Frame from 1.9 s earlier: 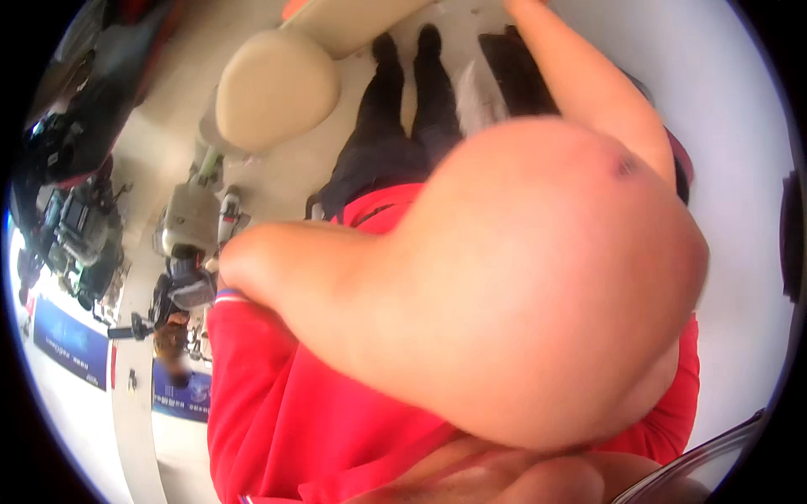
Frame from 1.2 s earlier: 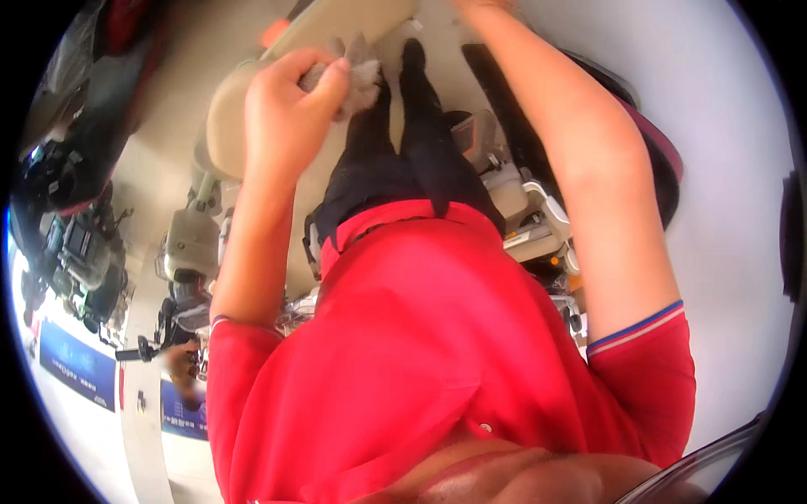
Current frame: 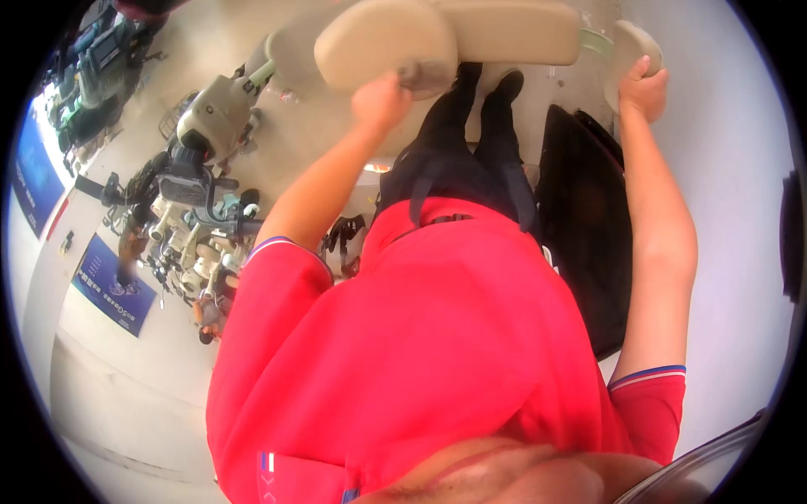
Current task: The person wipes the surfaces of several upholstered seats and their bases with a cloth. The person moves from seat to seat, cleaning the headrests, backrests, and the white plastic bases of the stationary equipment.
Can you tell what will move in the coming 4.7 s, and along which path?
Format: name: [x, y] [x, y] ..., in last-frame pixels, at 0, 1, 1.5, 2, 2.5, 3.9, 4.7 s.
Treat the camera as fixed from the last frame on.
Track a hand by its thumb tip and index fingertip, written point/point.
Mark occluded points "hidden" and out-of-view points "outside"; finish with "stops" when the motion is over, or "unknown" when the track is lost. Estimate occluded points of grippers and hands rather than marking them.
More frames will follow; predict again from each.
grey cleaning cloth: [422, 77] [445, 32] [457, 8] [342, 89] [512, 64] [459, 217] [469, 217]
left hand: [398, 89]/[386, 83] [349, 6]/[333, 6] [444, 10]/[437, 9] [334, 87]/[335, 94] [500, 71]/[490, 68] [458, 218]/[462, 220] [464, 219]/[468, 223]
right hand: [640, 56]/[650, 73] [640, 51]/[651, 71] [648, 59]/[660, 77] [644, 56]/[655, 73] [656, 55]/[666, 71] [484, 37]/[493, 39] [470, 2]/[481, 3]

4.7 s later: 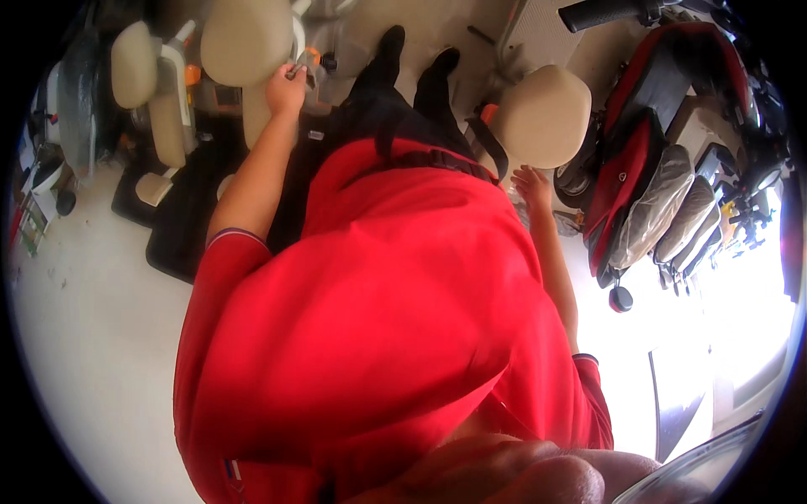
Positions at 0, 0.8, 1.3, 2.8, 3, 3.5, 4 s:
grey cleaning cloth: [304, 71] [284, 127] [239, 199] [305, 172] [283, 175] [279, 181] [273, 181]
left hand: [304, 65]/[291, 66] [276, 136]/[264, 136] [247, 208]/[240, 211] [303, 176]/[307, 174] [282, 180]/[285, 176] [278, 183]/[280, 183] [274, 179]/[275, 182]
right hand: [529, 169]/[521, 167] [539, 144]/[534, 141] [548, 101]/[544, 98] [633, 55]/[627, 59] [629, 47]/[623, 52] [646, 51]/[640, 57] [653, 58]/[647, 65]

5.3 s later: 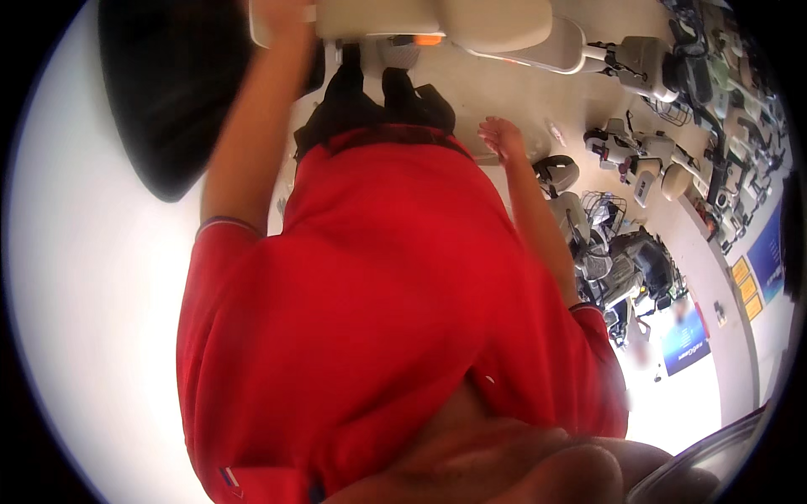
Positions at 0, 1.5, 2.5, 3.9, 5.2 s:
grey cleaning cloth: hidden [441, 9] [316, 21] hidden [373, 65]
left hand: outside [418, 17]/[410, 18] [314, 31]/[317, 34] outside [368, 63]/[372, 66]
right hand: [495, 119]/[485, 119] [479, 137]/[474, 137] [295, 32]/outside [274, 62]/[322, 17] [261, 73]/[308, 23]

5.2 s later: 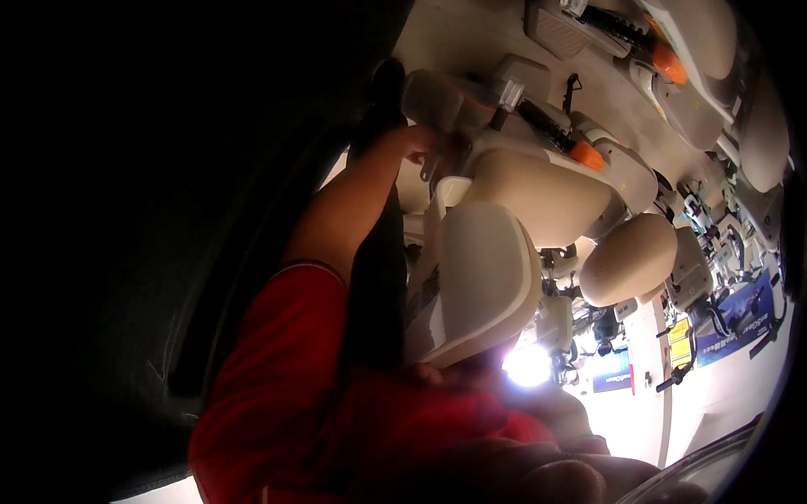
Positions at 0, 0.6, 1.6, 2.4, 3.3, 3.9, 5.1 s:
grey cleaning cloth: [448, 151] [405, 56] hidden hidden [498, 150] [567, 187] [536, 187]
left hand: [443, 146]/[445, 149] [389, 69]/[398, 51] [412, 330]/[394, 320] [415, 356]/[373, 327] [432, 245]/[389, 205] [423, 201]/[355, 179] [424, 194]/[356, 179]
right hand: [403, 364]/[489, 299] [420, 338]/[500, 278] [493, 76]/[500, 77] [489, 101]/[484, 98] [489, 181]/[497, 160] [526, 199]/[555, 180] [532, 190]/[543, 184]

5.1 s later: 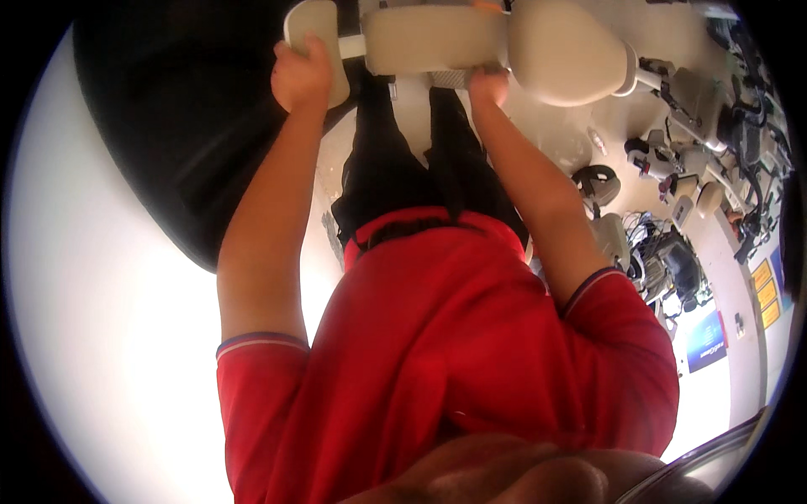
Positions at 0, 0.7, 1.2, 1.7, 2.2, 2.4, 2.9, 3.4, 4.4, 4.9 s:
grey cleaning cloth: [487, 69] [609, 72] [476, 21] [602, 28] [527, 31] [577, 55] [534, 79] [567, 62] [492, 25] [421, 48]
left hand: [313, 35]/[294, 52] [304, 36]/[285, 54] [299, 44]/[276, 57] [295, 44]/[275, 59] [294, 42]/[273, 58] [294, 43]/[274, 60] [297, 41]/[278, 58] [313, 37]/[295, 53] unknown
right hand: [481, 70]/[496, 67] [601, 74]/[615, 75] [484, 32]/[489, 21] [597, 31]/[607, 32] [513, 43]/[522, 33] [565, 62]/[576, 53] [526, 96]/[536, 82] [564, 63]/[578, 58] [494, 27]/[499, 10] [430, 44]/[432, 32]

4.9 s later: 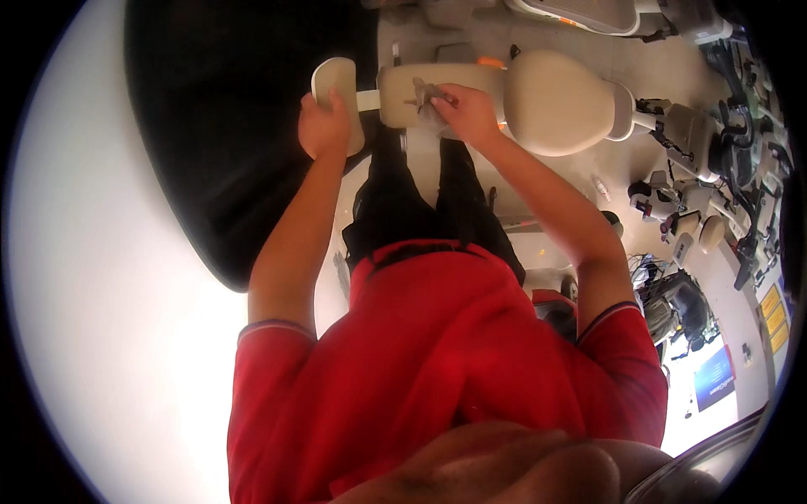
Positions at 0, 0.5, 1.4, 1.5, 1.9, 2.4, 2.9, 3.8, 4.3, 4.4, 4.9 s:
grey cleaning cloth: [430, 105] [452, 88] outside outside outside outside hidden hidden hidden hidden hidden
left hand: [335, 92]/[314, 93] [445, 73]/[449, 65] outside outside outside outside outside outside outside outside outside
right hand: [438, 102]/[440, 90] [468, 81]/[462, 84] [558, 81]/[576, 72] [557, 82]/[574, 73] [555, 84]/[573, 75] [552, 87]/[570, 76] [549, 89]/[569, 77] unknown

